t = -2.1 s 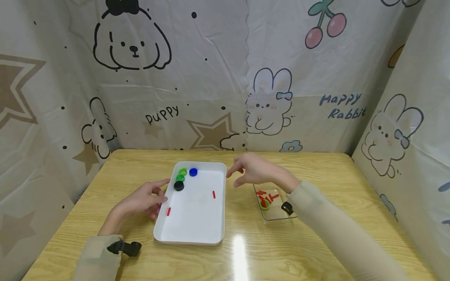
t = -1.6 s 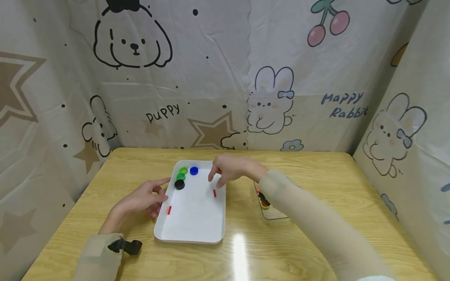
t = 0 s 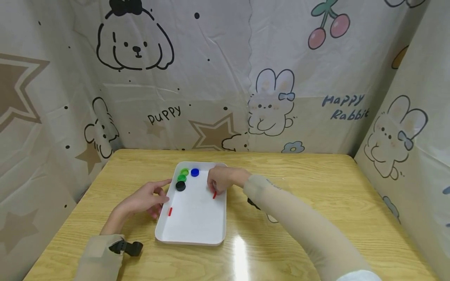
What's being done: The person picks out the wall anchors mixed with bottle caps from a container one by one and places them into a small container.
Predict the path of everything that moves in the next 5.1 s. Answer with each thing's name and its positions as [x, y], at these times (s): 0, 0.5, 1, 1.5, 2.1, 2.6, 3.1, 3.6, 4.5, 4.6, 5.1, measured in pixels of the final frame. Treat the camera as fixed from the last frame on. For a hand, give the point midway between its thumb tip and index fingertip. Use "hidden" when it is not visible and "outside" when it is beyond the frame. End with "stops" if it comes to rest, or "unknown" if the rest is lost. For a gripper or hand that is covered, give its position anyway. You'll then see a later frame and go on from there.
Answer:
red wall anchor: [214, 194] [210, 191] [229, 182] [265, 181] [271, 190] [266, 192] [266, 192] hidden hidden hidden hidden
right hand: [218, 191] [213, 189] [231, 180] [264, 180] [271, 187] [261, 180] [232, 177] [202, 180] [188, 181] [188, 181] [184, 185]

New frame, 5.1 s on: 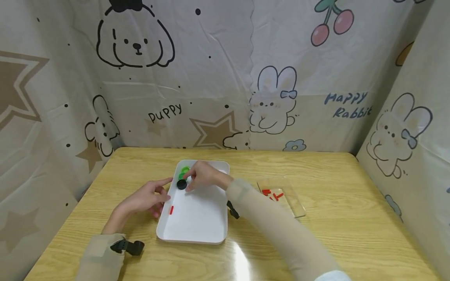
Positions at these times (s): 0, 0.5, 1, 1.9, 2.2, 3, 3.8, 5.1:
black bottle cap: [181, 184] [181, 185] [180, 190] [184, 186] [207, 178] [276, 188] [284, 205] [284, 205]
right hand: [185, 183] [185, 183] [183, 188] [186, 186] [207, 179] [274, 186] [269, 185] [185, 173]

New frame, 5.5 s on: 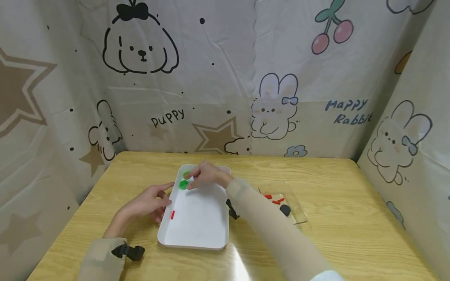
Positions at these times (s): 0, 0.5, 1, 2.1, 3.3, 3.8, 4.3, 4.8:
dark green bottle cap: [184, 185] [183, 186] [182, 190] [245, 170] [278, 203] stops
right hand: [187, 181] [186, 184] [183, 188] [245, 171] [284, 191] [268, 184] [217, 168] [190, 164]

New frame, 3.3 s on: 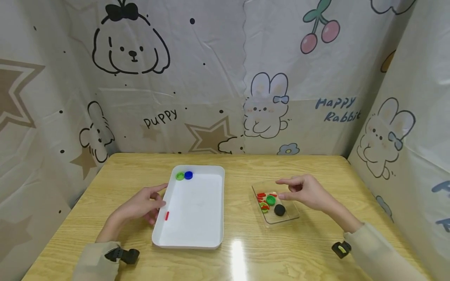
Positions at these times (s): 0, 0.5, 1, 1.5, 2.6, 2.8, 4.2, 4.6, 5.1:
blue bottle cap: [188, 175] [188, 175] [188, 175] [188, 175] [188, 175] [189, 178] [188, 182] [183, 182] [214, 171]
right hand: [276, 188] [260, 182] [209, 167] [183, 164] [189, 178] [188, 179] [188, 181] [184, 181] [214, 171]

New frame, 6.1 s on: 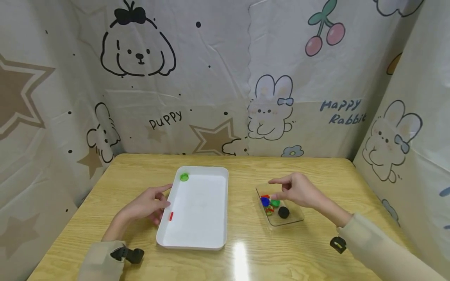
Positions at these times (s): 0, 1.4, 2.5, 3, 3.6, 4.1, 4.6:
red wall anchor: [171, 216] [171, 216] [171, 215] [171, 218] [197, 202] [265, 189] [279, 197]
right hand: [267, 189] [173, 210] [172, 216] [172, 219] [199, 204] [263, 191] [276, 197]

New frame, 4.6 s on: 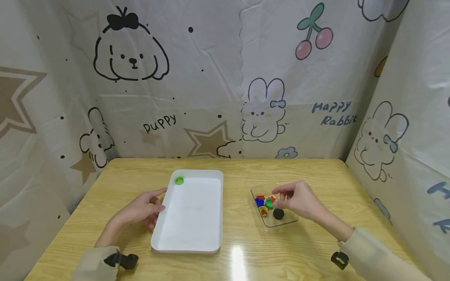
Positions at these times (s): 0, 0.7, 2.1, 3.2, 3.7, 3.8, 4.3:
red wall anchor: [274, 198] [272, 210] hidden hidden hidden hidden hidden
light green bottle cap: [179, 180] [179, 180] [179, 180] [178, 189] [197, 179] [208, 177] hidden
right hand: [270, 198] [240, 183] [183, 182] [179, 187] [198, 179] [209, 177] unknown

